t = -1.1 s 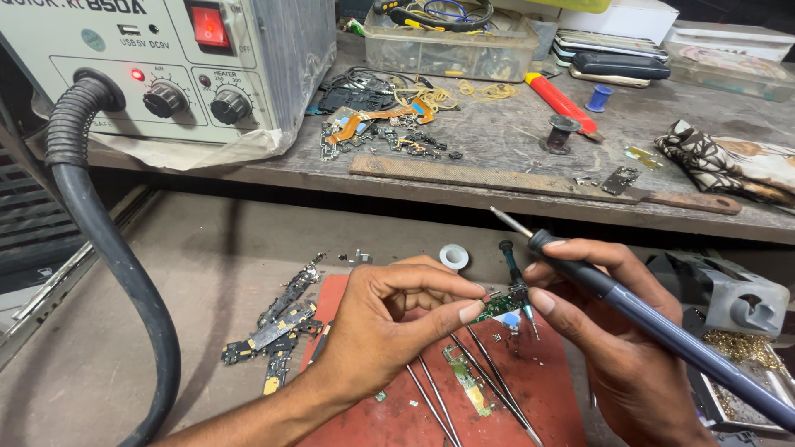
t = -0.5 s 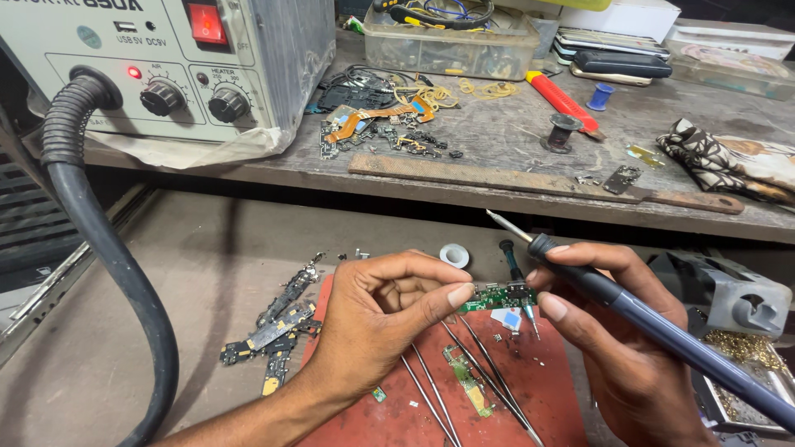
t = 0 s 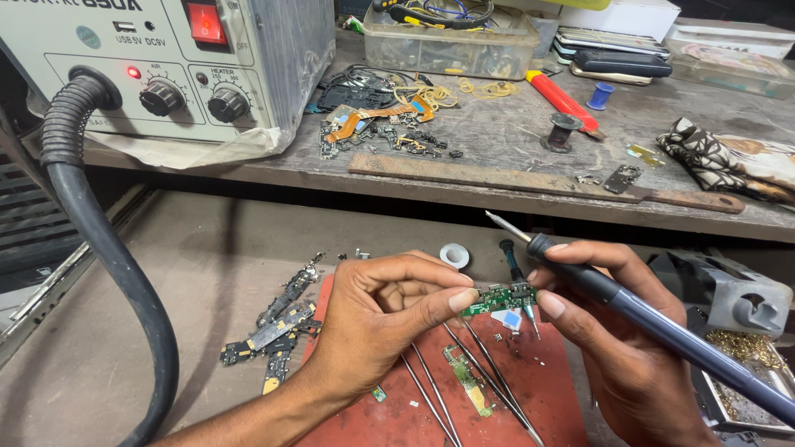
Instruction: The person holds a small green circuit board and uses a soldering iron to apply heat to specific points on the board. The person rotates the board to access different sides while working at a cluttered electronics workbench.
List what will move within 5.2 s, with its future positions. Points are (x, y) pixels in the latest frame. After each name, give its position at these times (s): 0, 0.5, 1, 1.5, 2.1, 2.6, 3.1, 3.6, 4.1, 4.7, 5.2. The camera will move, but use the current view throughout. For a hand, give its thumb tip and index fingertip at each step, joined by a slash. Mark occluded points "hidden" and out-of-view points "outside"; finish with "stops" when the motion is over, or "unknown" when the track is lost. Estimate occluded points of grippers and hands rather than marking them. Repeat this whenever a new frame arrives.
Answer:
left hand: (459, 300)/(469, 284) (459, 305)/(464, 282) (455, 303)/(461, 280) (451, 293)/(462, 261) (444, 298)/(460, 267) (449, 301)/(461, 272) (455, 302)/(453, 250) (455, 303)/(453, 253) (456, 305)/(455, 254) (463, 314)/(473, 289) (464, 319)/(474, 294)
right hand: (548, 306)/(552, 259) (546, 314)/(561, 260) (545, 319)/(561, 262) (546, 309)/(564, 256) (543, 312)/(561, 255) (541, 316)/(557, 257) (536, 320)/(556, 257) stops

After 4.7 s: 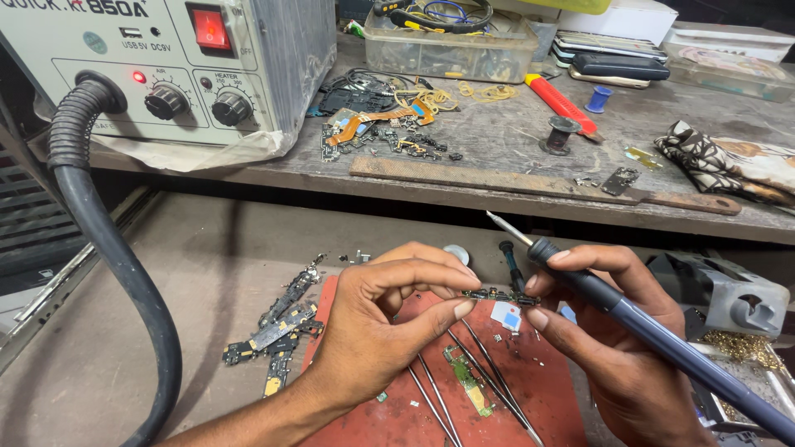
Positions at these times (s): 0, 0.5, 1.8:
small green circuit board: (502, 297) (502, 298) (512, 320)
blue-handled soldering iron: (640, 322) (640, 321) (771, 341)
left hand: (464, 313)/(474, 288) (465, 318)/(475, 293) (481, 339)/(486, 318)
right hand: (538, 321)/(555, 264) (538, 322)/(555, 262) (727, 327)/(747, 298)

